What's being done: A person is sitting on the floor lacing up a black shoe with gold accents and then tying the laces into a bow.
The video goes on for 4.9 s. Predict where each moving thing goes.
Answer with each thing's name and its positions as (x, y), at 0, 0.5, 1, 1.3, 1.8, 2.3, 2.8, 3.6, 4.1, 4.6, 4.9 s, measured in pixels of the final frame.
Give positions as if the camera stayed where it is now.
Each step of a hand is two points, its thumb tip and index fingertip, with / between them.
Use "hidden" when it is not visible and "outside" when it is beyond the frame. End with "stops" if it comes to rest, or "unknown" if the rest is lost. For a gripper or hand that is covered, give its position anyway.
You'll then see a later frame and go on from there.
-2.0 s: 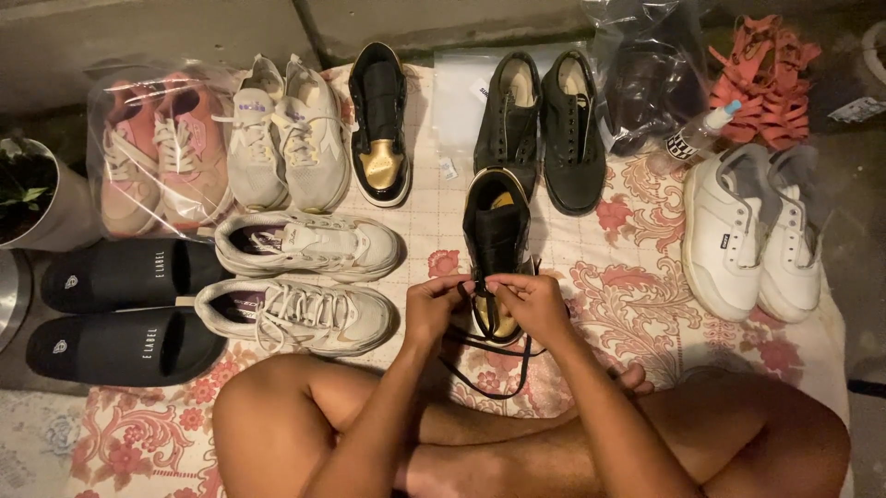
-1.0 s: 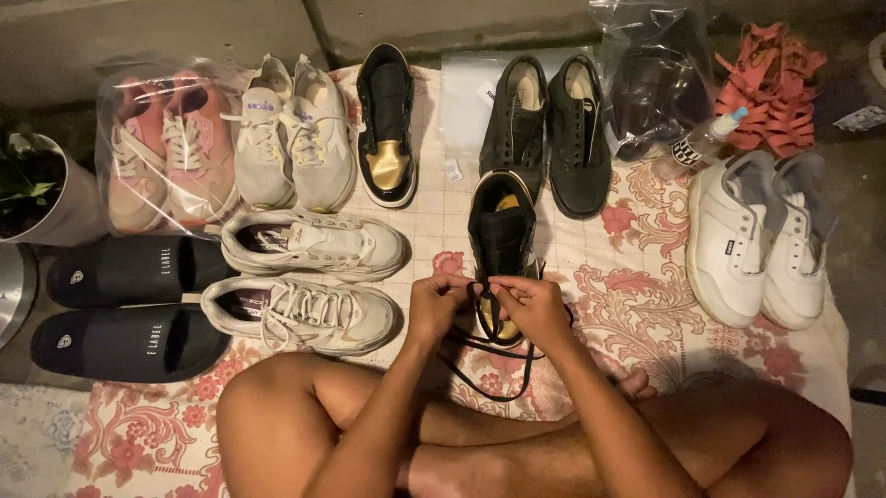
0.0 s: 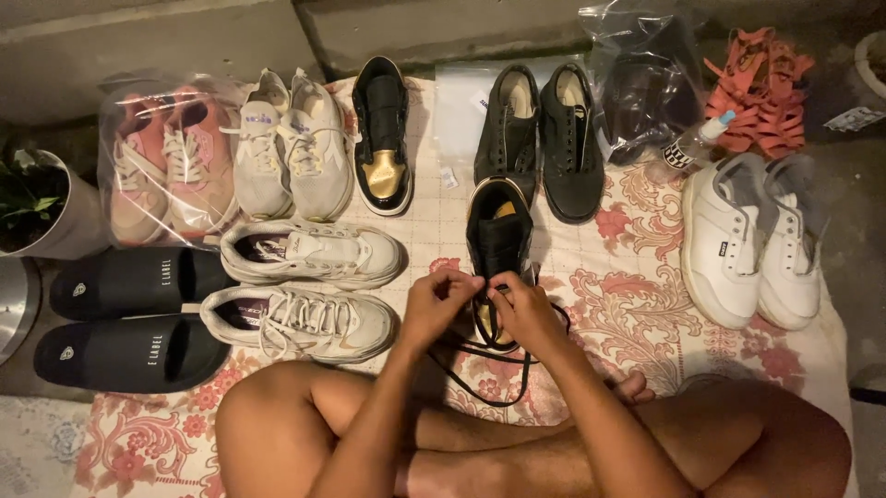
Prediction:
black shoelace: (493, 340) (493, 343) (492, 340) (495, 339) (494, 337) (489, 331) (480, 297) stops
left hand: (477, 291)/(473, 285) (474, 290)/(470, 291) (471, 289)/(467, 290) (475, 290)/(469, 291) (478, 294)/(470, 286) (408, 291)/(429, 267) (352, 277)/(343, 236) (355, 272)/(342, 243) (365, 267)/(351, 242) (375, 264)/(372, 246) (371, 263)/(370, 246)
right hand: (492, 295)/(490, 291) (492, 295)/(490, 291) (508, 299)/(507, 295) (551, 295)/(547, 291) (526, 303)/(527, 293) (526, 306)/(525, 300) (532, 308)/(530, 300) (553, 306)/(548, 298) (573, 305)/(568, 302) (551, 299)/(553, 276) (502, 292)/(501, 290)

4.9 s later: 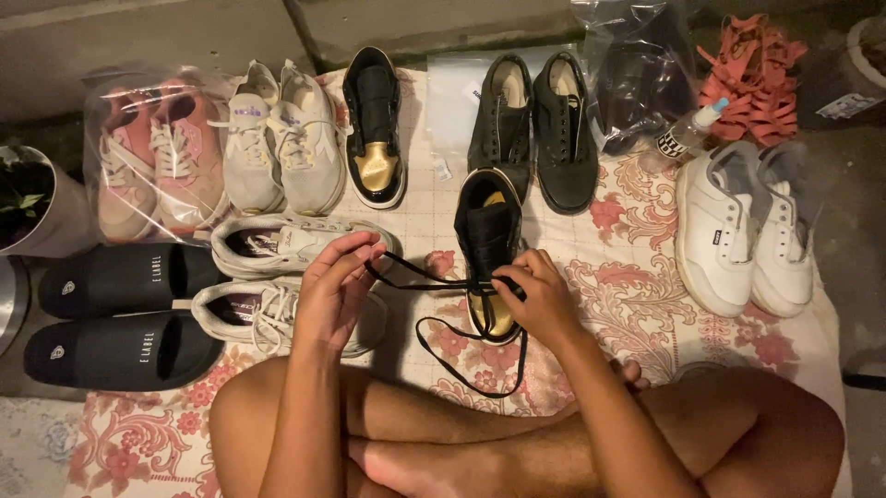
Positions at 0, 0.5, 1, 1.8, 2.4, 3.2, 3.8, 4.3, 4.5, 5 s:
black shoelace: (473, 289) (473, 289) (476, 291) (490, 326) (487, 331) (488, 333) (490, 327) (491, 326) (492, 325) (492, 319)
left hand: (366, 252)/(365, 236) (358, 249)/(364, 234) (398, 268)/(401, 255) (465, 291)/(463, 282) (467, 283)/(469, 286) (475, 278)/(467, 286) (472, 275)/(462, 286) (465, 286)/(465, 284) (465, 287)/(462, 286) (453, 278)/(451, 278)
right hand: (499, 282)/(498, 279) (502, 281)/(504, 281) (512, 290)/(513, 285) (492, 274)/(497, 278) (481, 275)/(486, 279) (481, 274)/(490, 281) (500, 283)/(511, 285) (511, 285)/(516, 286) (519, 284)/(522, 284) (544, 282)/(546, 281)

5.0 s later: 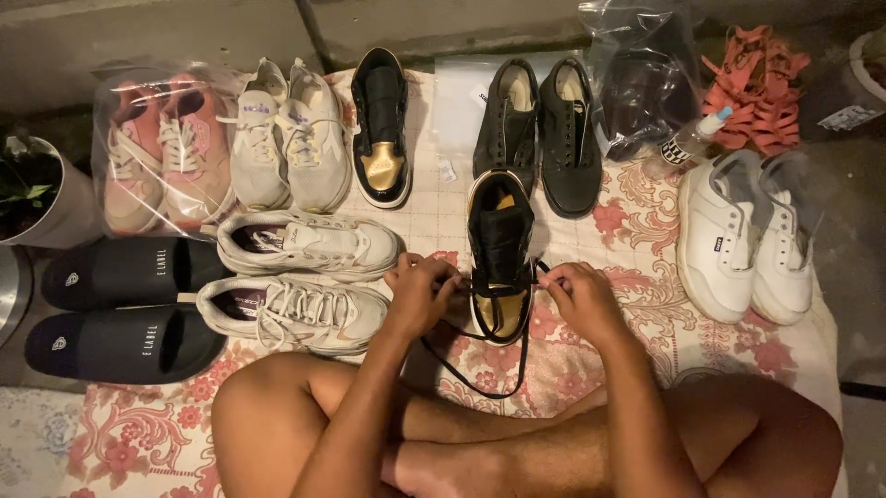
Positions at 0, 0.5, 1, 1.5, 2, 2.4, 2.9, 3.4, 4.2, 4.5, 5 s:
black shoelace: (496, 321) (497, 305) (495, 303) (496, 303) (496, 303) (492, 303) (493, 311) (493, 315) (490, 315) stops
left hand: (458, 280)/(456, 280) (453, 266)/(453, 264) (425, 246)/(430, 240) (443, 265)/(437, 245) (438, 256)/(446, 249) (430, 252)/(434, 241) (455, 261)/(445, 246) (483, 266)/(458, 254) (481, 269)/(463, 259) (483, 269)/(463, 262) (471, 291)/(469, 270)
right hand: (547, 286)/(549, 285) (575, 289)/(575, 288) (588, 288)/(589, 292) (595, 286)/(600, 293) (595, 291)/(603, 295) (588, 291)/(597, 294) (496, 282)/(499, 283) (501, 283)/(510, 286) (484, 279)/(487, 278) stops

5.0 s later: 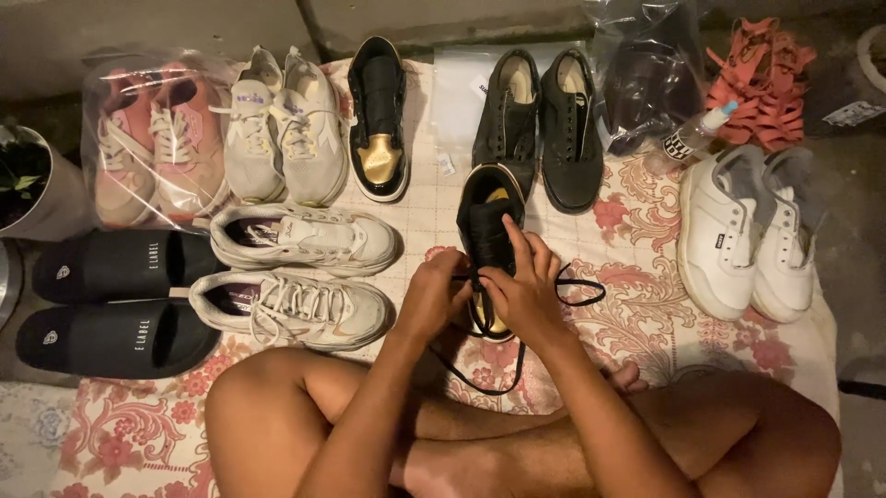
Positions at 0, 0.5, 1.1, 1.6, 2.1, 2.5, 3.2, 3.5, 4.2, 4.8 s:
left hand: (470, 287)/(468, 267) (476, 286)/(470, 279) (471, 276)/(474, 285) (467, 276)/(471, 275) (465, 267)/(461, 261) (471, 289)/(471, 275) (469, 283)/(471, 286) (471, 278)/(474, 284) (470, 278)/(475, 282) (486, 274)/(472, 276)
right hand: (480, 273)/(487, 275) (484, 269)/(493, 277) (489, 271)/(497, 279) (494, 272)/(498, 280) (516, 276)/(520, 281) (501, 281)/(505, 272) (485, 269)/(497, 277) (487, 271)/(497, 279) (509, 275)/(512, 286) (524, 284)/(528, 289)

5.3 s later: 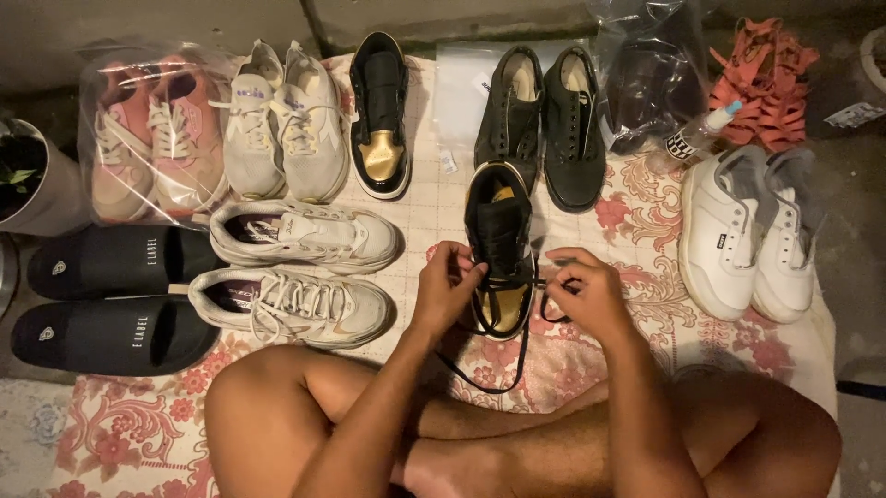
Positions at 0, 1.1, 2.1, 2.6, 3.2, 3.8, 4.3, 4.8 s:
black and gold sneaker: (498, 249) (498, 244) (494, 245) (496, 247) (483, 251) (440, 239) (440, 239) (499, 246)
black shoelace: (496, 310) (494, 313) (495, 314) (496, 312) (493, 322) (398, 279) (449, 275) (511, 297)
left hand: (485, 269)/(469, 259) (494, 261)/(470, 234) (491, 258)/(470, 233) (489, 260)/(464, 253) (494, 316)/(488, 313) (536, 362)/(532, 359) (524, 337)/(517, 341) (512, 318)/(488, 232)
right hand: (551, 288)/(556, 291) (514, 284)/(525, 279) (525, 285)/(528, 290) (532, 291)/(539, 299) (478, 255)/(485, 270) (409, 287)/(417, 267) (514, 293)/(510, 281) (520, 293)/(517, 290)

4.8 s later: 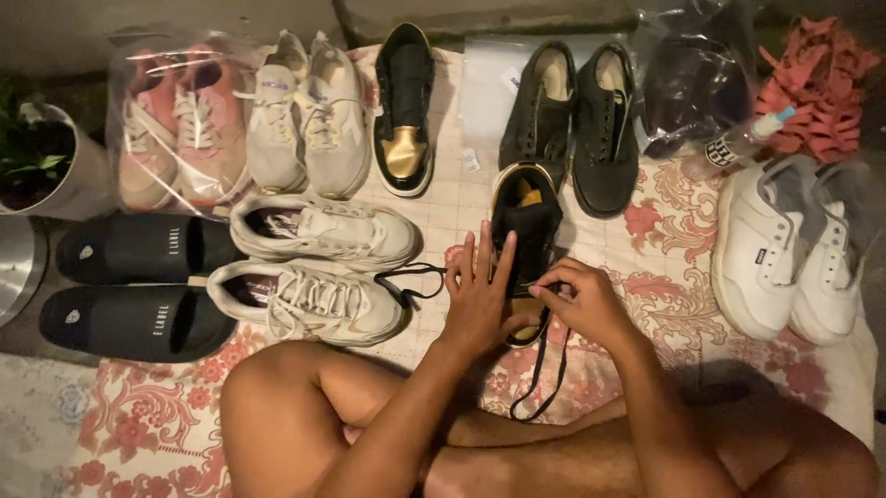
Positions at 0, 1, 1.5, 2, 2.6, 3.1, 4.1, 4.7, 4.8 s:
black shoelace: (533, 299) (524, 294) (521, 290) (524, 291) (525, 290) (523, 293) (556, 335) (510, 334) (522, 337)
left hand: (533, 320)/(512, 231) (539, 307)/(491, 242) (501, 284)/(491, 290) (502, 299)/(494, 303) (435, 297)/(435, 298) (386, 290)/(373, 288) (539, 340)/(539, 344) (437, 329)/(444, 325) (470, 324)/(475, 299)
right hand: (542, 295)/(539, 292) (546, 294)/(544, 290) (543, 290)/(543, 287) (553, 293)/(549, 290) (584, 299)/(583, 299) (615, 311)/(616, 319) (633, 391)/(642, 393) (628, 371)/(632, 374) (609, 375)/(615, 372)

